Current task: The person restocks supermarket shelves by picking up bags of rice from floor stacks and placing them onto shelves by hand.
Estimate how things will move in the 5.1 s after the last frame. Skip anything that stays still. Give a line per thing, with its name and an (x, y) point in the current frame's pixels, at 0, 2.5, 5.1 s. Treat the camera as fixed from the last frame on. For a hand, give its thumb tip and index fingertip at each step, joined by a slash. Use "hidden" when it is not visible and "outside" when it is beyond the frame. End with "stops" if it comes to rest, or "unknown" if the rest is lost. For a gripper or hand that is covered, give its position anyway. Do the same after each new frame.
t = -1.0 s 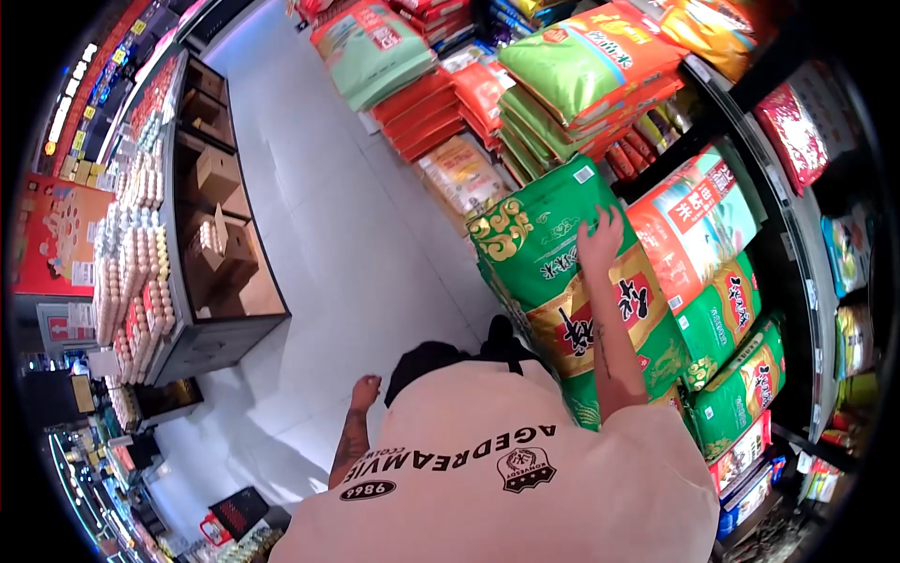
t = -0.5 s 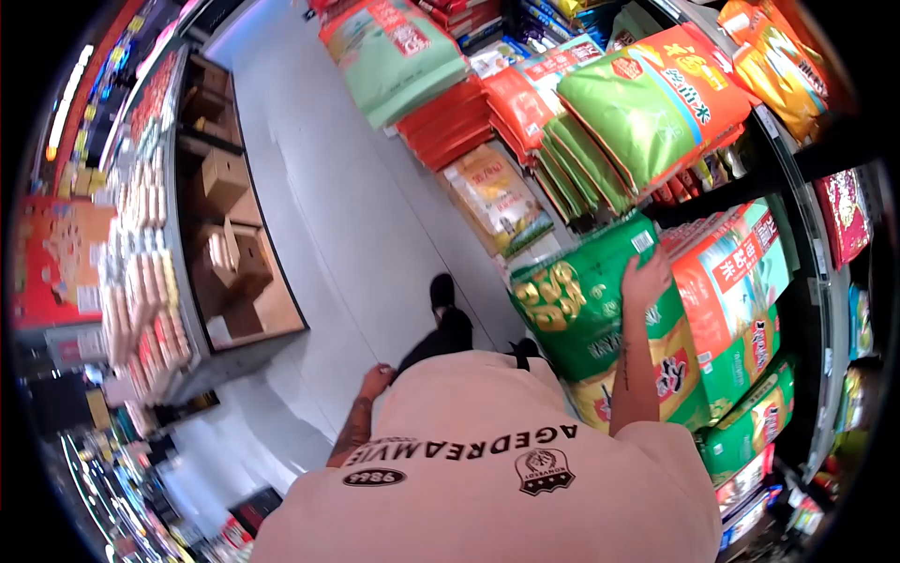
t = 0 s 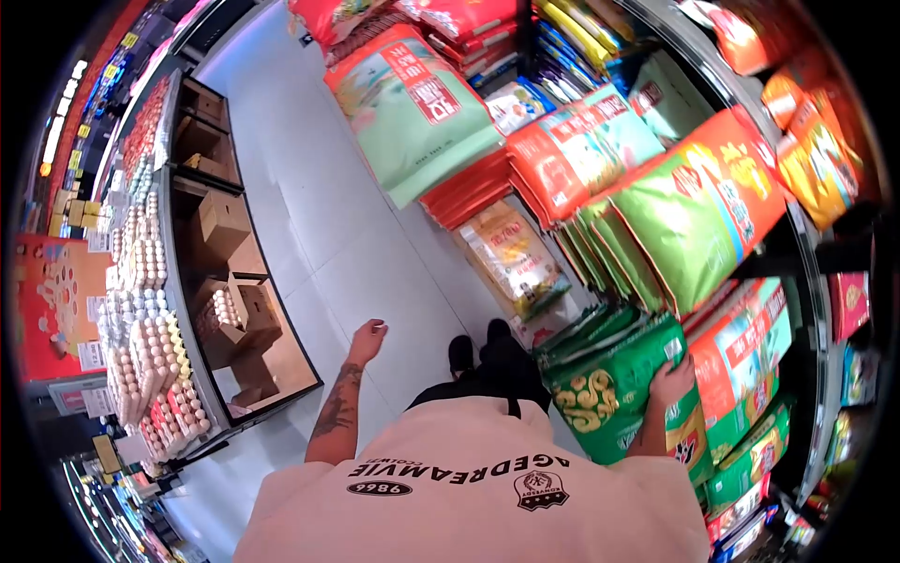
left hand: (386, 328)/(383, 324) (399, 113)/(406, 90) unknown
right hand: (674, 360)/(691, 351) (522, 264)/(522, 274) unknown

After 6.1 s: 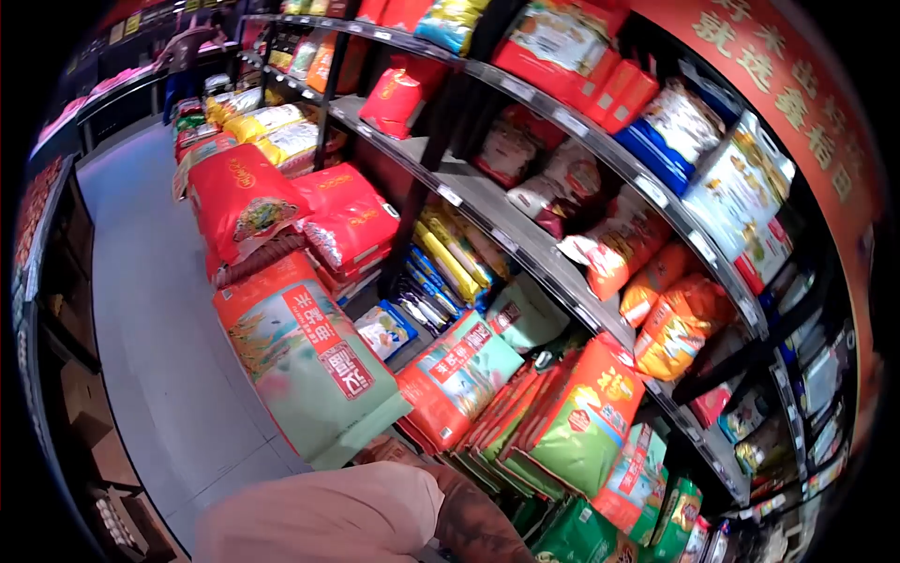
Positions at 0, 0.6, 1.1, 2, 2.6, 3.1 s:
right hand: (512, 529)/(511, 531) outside outside outside outside outside

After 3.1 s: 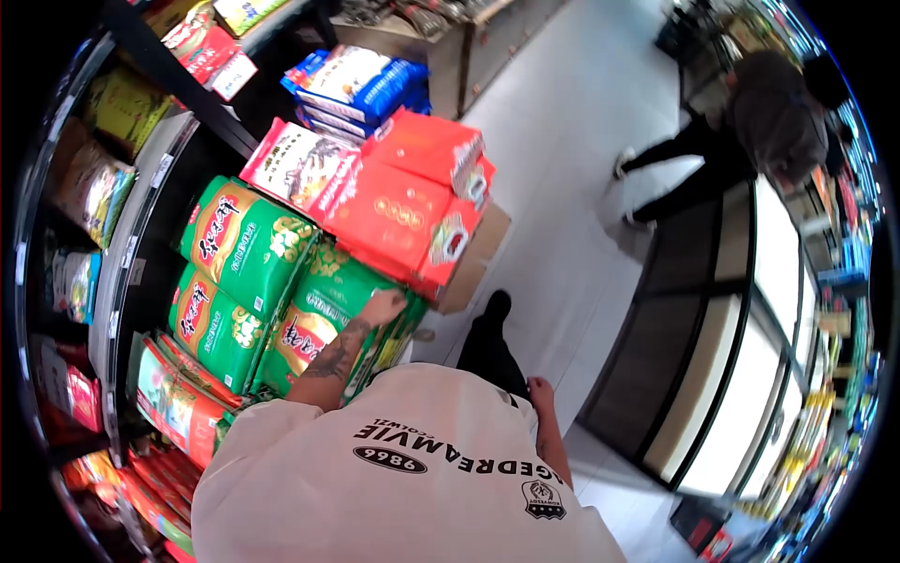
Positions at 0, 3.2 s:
left hand: (406, 302)/(402, 301) (368, 138)/(370, 148)

